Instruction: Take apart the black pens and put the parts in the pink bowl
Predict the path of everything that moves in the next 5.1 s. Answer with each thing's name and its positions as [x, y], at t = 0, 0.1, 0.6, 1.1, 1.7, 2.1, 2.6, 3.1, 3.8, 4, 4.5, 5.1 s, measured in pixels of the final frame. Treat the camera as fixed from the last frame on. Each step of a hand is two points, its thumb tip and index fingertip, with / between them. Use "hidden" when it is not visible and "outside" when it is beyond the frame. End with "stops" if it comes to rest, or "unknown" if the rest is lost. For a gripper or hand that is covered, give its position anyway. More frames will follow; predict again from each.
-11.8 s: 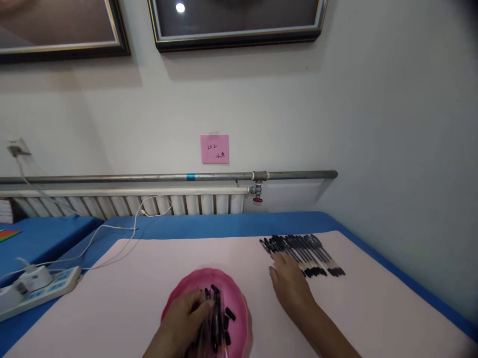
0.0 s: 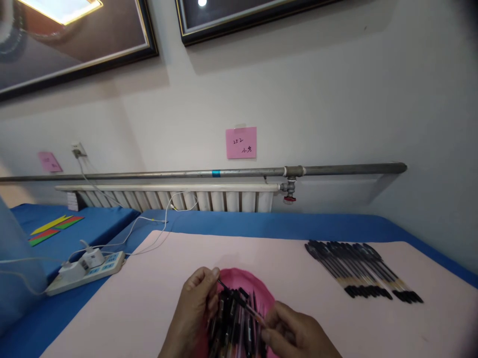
black pen with clear barrel: [253, 312] [256, 312] [275, 294] [257, 315] [261, 300] [265, 295] [255, 312] [250, 315] [247, 298] [245, 294] [243, 290] [229, 284]
thin black ink refill: [223, 284] [223, 286] [206, 273] hidden hidden hidden hidden hidden hidden hidden hidden hidden
black pen grip sleeve: hidden hidden [260, 285] [240, 303] [249, 285] [253, 279] [244, 292] [221, 278] hidden hidden hidden hidden
left hand: [220, 267]/[211, 289] [219, 268]/[207, 291] [194, 257]/[187, 276] [235, 274]/[225, 298] [224, 284]/[212, 305] [231, 295]/[227, 313] [243, 287]/[250, 290] [222, 268]/[221, 285] [247, 285]/[246, 298] [243, 283]/[245, 292] [242, 281]/[243, 290] [231, 273]/[225, 292]
right hand: [264, 331]/[270, 339] [267, 322]/[276, 334] [287, 304]/[294, 312] [265, 337]/[269, 332] [270, 319]/[274, 321] [267, 311]/[272, 320] [262, 330]/[261, 347] [261, 340]/[276, 357] [266, 314]/[266, 340] [264, 311]/[262, 338] [262, 311]/[259, 338] [265, 333]/[266, 342]

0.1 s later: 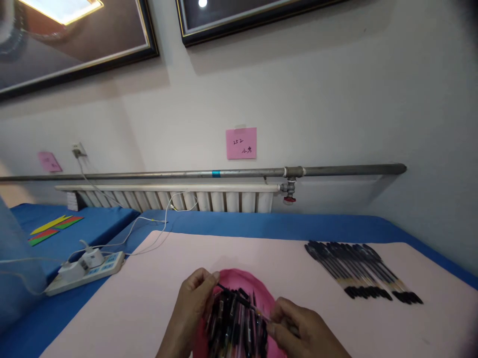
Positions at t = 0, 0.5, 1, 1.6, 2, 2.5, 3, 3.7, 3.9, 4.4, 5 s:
black pen with clear barrel: [256, 312] [274, 294] [256, 316] [261, 300] [265, 296] [255, 312] [250, 315] [247, 299] [245, 294] [243, 291] [229, 284]
thin black ink refill: [223, 286] [206, 274] hidden hidden hidden hidden hidden hidden hidden hidden hidden
black pen grip sleeve: hidden [259, 285] [240, 303] [248, 285] [252, 279] [244, 293] [221, 278] hidden hidden hidden hidden
left hand: [219, 268]/[207, 291] [193, 257]/[186, 276] [235, 274]/[225, 299] [224, 285]/[211, 305] [231, 296]/[227, 314] [243, 287]/[250, 291] [221, 268]/[221, 286] [247, 285]/[245, 299] [243, 283]/[245, 293] [242, 281]/[243, 291] [231, 273]/[225, 293]
right hand: [266, 322]/[275, 334] [287, 305]/[293, 312] [265, 338]/[269, 333] [269, 320]/[274, 322] [267, 312]/[272, 320] [262, 331]/[260, 347] [261, 340]/outside [266, 315]/[266, 341] [264, 312]/[262, 339] [262, 312]/[259, 338] [265, 333]/[265, 343]

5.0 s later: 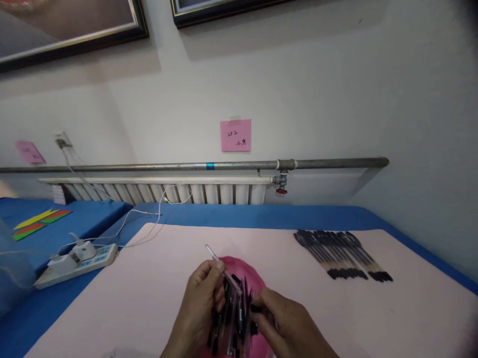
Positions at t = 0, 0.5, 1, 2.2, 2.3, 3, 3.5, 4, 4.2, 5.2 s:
black pen with clear barrel: hidden [307, 248] [293, 253] [250, 304] [250, 304] [247, 296] [246, 292] [255, 287] [251, 287] [253, 278]
left hand: [225, 260]/[219, 277] [230, 295]/[224, 307] [239, 277]/[235, 294] [235, 268]/[241, 275] [235, 267]/[241, 273] [229, 262]/[237, 265] [228, 262]/[235, 264] [227, 263]/[216, 273] [239, 276]/[240, 273] [220, 268]/[207, 283]
right hand: [256, 311]/[256, 320] [308, 262]/[296, 259] [308, 268]/[304, 275] [263, 322]/[262, 330] [259, 325]/[264, 322] [253, 297]/[244, 321] [251, 303]/[256, 317] [263, 296]/[272, 303] [258, 299]/[267, 305] [271, 290]/[274, 299]

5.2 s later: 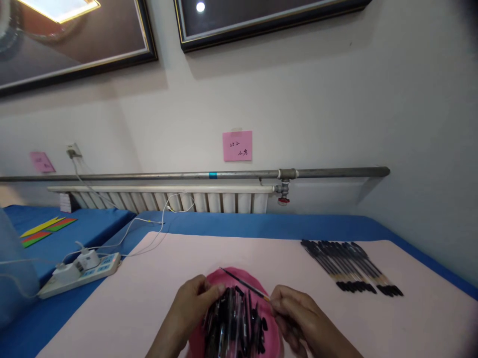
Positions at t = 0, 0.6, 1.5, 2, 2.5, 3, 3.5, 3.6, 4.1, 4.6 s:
black pen with clear barrel: [255, 290] [263, 289] [235, 291] [237, 290] [236, 289] [229, 285] hidden hidden hidden hidden
black pen with clear barrel: hidden hidden hidden hidden hidden hidden hidden hidden [320, 265] [253, 305]
thin black ink refill: [232, 275] [206, 297] hidden hidden hidden hidden hidden hidden hidden hidden
left hand: [223, 280]/[210, 295] [210, 267]/[202, 287] [231, 273]/[229, 296] [233, 274]/[235, 295] [233, 273]/[236, 293] [226, 269]/[228, 289] [243, 309]/[233, 324] [244, 310]/[236, 326] [244, 306]/[240, 323] [229, 270]/[237, 278]
right hand: [274, 303]/[278, 313] [276, 296]/[283, 306] [251, 317]/[261, 329] [256, 309]/[265, 324] [253, 310]/[264, 325] [259, 315]/[260, 323] [298, 280]/[297, 291] [313, 272]/[305, 276] [337, 279]/[324, 280] [275, 329]/[266, 330]

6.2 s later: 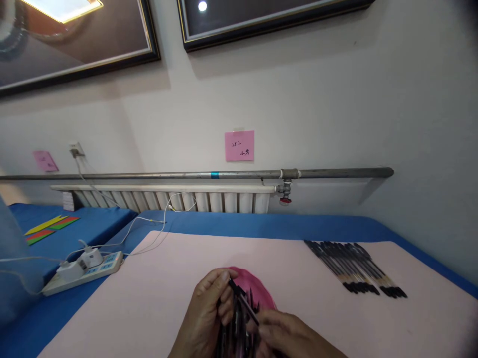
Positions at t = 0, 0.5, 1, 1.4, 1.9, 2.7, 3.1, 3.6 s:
black pen with clear barrel: [249, 309] [250, 308] [251, 307] [256, 311] [265, 305] [251, 319] [256, 302] [250, 302]
thin black ink refill: hidden hidden hidden [227, 284] [214, 278] hidden hidden hidden
left hand: [230, 271]/[237, 276] [228, 269]/[235, 273] [228, 269]/[235, 274] [222, 265]/[218, 285] [200, 258]/[190, 278] [230, 276]/[220, 294] [226, 289]/[227, 294] [239, 288]/[243, 287]

